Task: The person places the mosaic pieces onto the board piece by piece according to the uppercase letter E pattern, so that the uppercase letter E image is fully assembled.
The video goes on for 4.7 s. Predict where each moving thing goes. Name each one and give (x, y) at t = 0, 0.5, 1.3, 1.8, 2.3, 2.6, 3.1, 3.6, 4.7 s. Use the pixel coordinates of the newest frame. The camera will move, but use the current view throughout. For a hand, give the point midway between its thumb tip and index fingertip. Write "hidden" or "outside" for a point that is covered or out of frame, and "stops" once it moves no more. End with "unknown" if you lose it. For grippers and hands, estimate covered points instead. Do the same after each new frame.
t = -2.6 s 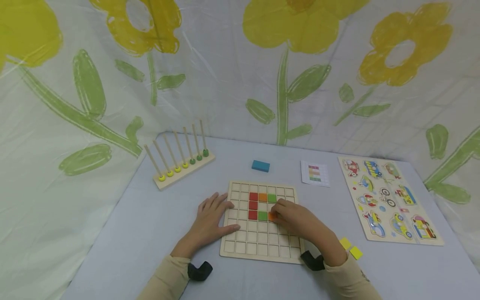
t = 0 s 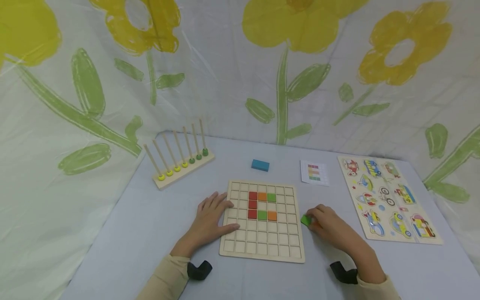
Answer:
yellow square tile: hidden (330, 227) (334, 228) (320, 220) (276, 219) (262, 220) (254, 223) stops
right hand: (305, 222) (321, 228) (330, 231) (316, 223) (276, 223) (260, 224) (252, 226) (250, 228) (309, 222)

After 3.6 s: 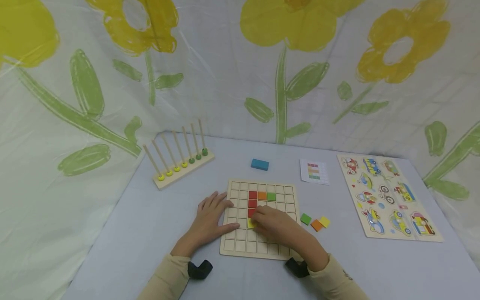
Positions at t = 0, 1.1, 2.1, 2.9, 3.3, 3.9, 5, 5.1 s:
yellow square tile: (324, 222) hidden (324, 218) (277, 218) (261, 226) (251, 233) stops
right hand: (250, 227) (309, 221) (323, 220) (277, 225) (259, 232) (250, 238) (278, 220) (288, 217)

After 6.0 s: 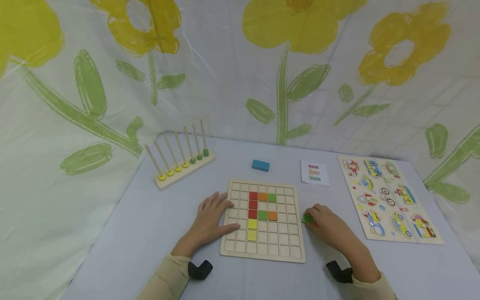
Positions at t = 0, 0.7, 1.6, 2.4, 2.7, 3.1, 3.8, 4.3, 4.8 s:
green square tile: (307, 218) (280, 226) (263, 236) stops
orange square tile: (317, 226) (317, 226) (317, 226) (317, 226) (317, 226) (316, 225) (308, 222) (282, 232) (274, 237)
right hand: (303, 220) (277, 229) (259, 240) (262, 237) (284, 228) (309, 225) (303, 223) (276, 235) (269, 239)

